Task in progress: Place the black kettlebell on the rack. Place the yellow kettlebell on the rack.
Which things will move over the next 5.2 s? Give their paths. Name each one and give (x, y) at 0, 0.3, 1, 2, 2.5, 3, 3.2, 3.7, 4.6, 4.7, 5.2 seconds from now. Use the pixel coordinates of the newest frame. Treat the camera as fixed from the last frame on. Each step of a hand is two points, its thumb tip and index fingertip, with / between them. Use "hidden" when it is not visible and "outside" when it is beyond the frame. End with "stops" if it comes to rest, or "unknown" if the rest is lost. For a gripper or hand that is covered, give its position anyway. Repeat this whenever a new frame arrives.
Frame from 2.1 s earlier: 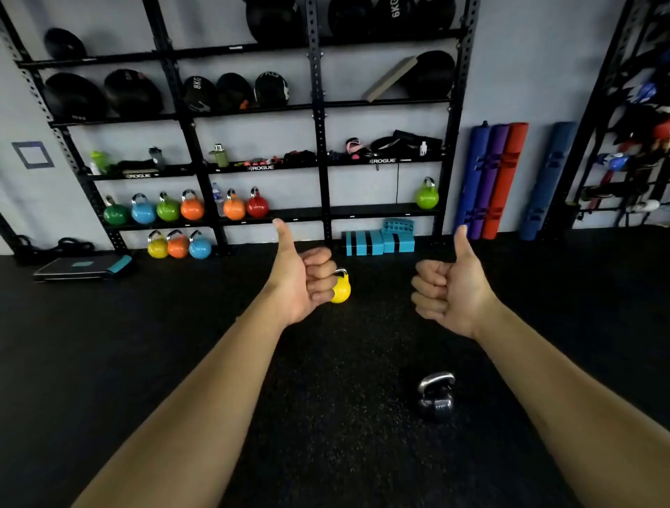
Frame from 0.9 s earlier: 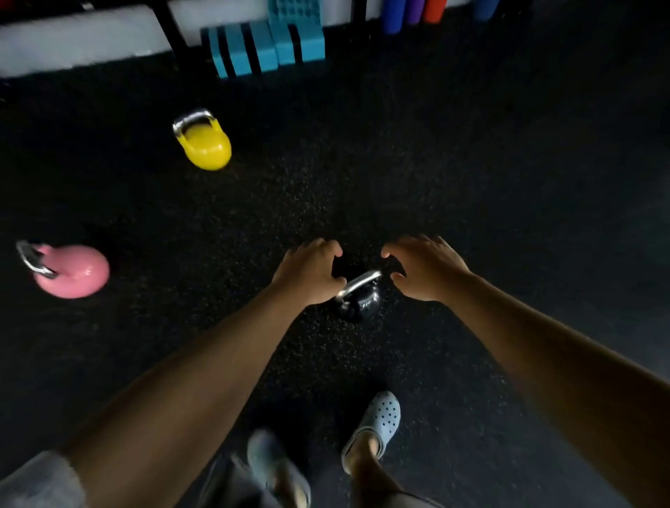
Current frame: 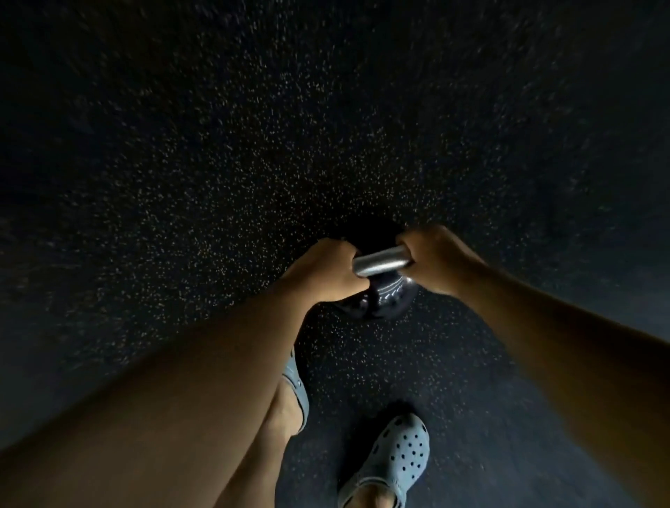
black kettlebell: (378, 287) (361, 230) outside outside outside outside outside outside stops
left hand: (365, 278)/(361, 269) (337, 180)/(321, 170) unknown
right hand: (400, 268)/(398, 260) (383, 175)/(386, 166) unknown

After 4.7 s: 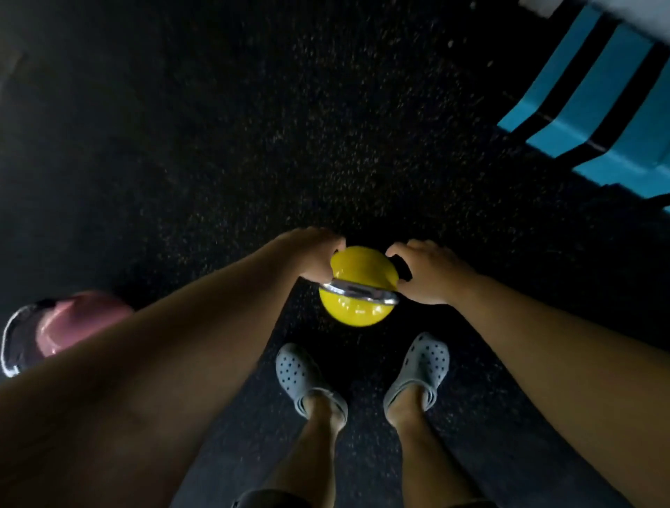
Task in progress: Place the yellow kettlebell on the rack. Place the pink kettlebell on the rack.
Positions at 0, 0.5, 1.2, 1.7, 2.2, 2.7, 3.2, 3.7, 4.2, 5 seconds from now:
yellow kettlebell: (359, 286) (361, 283) (412, 158) outside outside outside outside outside stops
left hand: (325, 272)/(343, 245) (348, 302)/(345, 292) (405, 99)/(399, 94) outside outside outside outside outside (54, 106)/(66, 97) (10, 374)/outside
right hand: (394, 281)/(387, 249) (374, 306)/(381, 301) (441, 106)/(457, 110) outside outside outside outside outside (107, 58)/(102, 54) (11, 325)/outside

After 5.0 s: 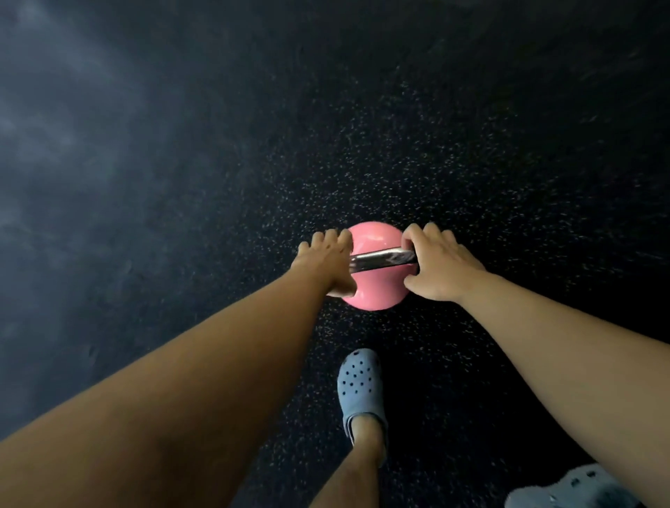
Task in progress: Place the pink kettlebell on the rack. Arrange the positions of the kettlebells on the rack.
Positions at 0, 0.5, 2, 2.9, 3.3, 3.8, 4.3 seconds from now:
left hand: (348, 288)/(347, 245) (359, 290)/(357, 283) unknown
right hand: (410, 278)/(409, 248) (395, 283)/(403, 279) unknown

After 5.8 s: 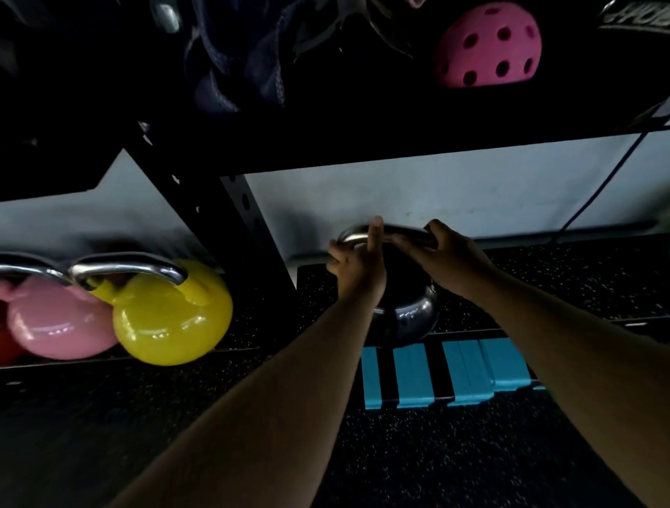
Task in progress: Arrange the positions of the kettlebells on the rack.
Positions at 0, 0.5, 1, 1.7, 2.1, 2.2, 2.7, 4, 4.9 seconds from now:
black kettlebell: (401, 295) (380, 284) (373, 285) (372, 284) (372, 285) (374, 286) (379, 277) stops
left hand: (384, 223)/(345, 231) (359, 204)/(354, 216) (364, 197)/(361, 197) (363, 198)/(363, 200) (364, 197)/(364, 200) (363, 198)/(363, 199) (363, 236)/(347, 242) (95, 262)/(96, 250) (133, 233)/(143, 222)
right hand: (396, 236)/(416, 241) (403, 230)/(391, 230) (391, 232)/(389, 215) (393, 232)/(392, 215) (393, 232)/(391, 213) (391, 232)/(389, 214) (383, 249)/(394, 232) (100, 266)/(150, 255) (132, 255)/(127, 263)

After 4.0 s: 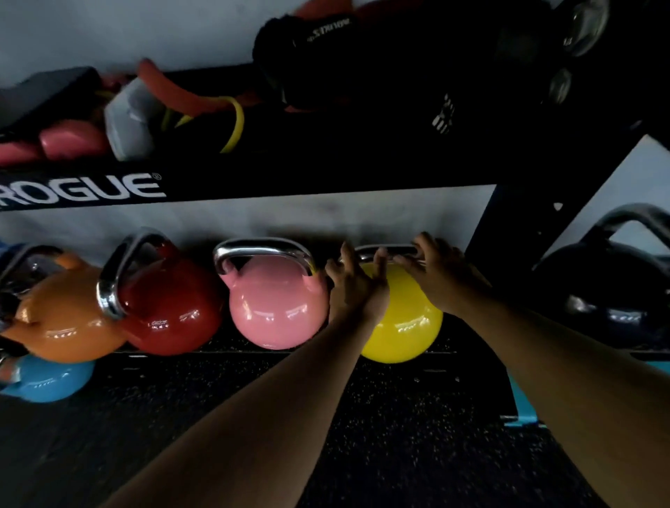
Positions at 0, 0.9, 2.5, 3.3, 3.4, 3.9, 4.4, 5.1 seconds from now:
yellow kettlebell: (400, 312) (401, 305) (391, 304) (389, 293) stops
pink kettlebell: (276, 297) (276, 297) (276, 297) (279, 303) (280, 303) (271, 299) (272, 305) (261, 301)
left hand: (386, 253)/(355, 241) (390, 227)/(377, 217) (388, 219)/(385, 214) (244, 241)/(220, 228) (243, 242)/(213, 235) (239, 233)/(239, 235) (254, 229)/(261, 221) (250, 226)/(269, 226)
right hand: (394, 257)/(415, 251) (430, 248)/(413, 257) (406, 249)/(400, 233) (263, 255)/(284, 234) (257, 253)/(280, 238) (242, 251)/(260, 257) (271, 258)/(269, 245) (259, 259)/(256, 246)

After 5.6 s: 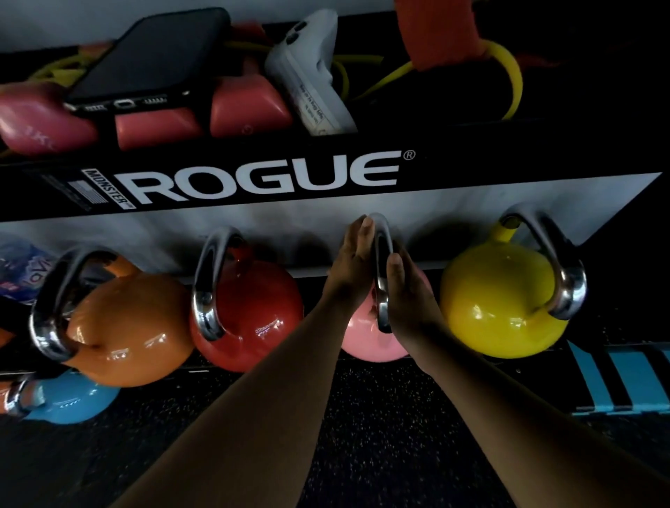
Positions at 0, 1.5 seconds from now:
pink kettlebell: (375, 309) (426, 330)
left hand: (369, 221)/(377, 221) (447, 317)/(439, 284)
right hand: (391, 258)/(379, 239) (553, 301)/(544, 280)

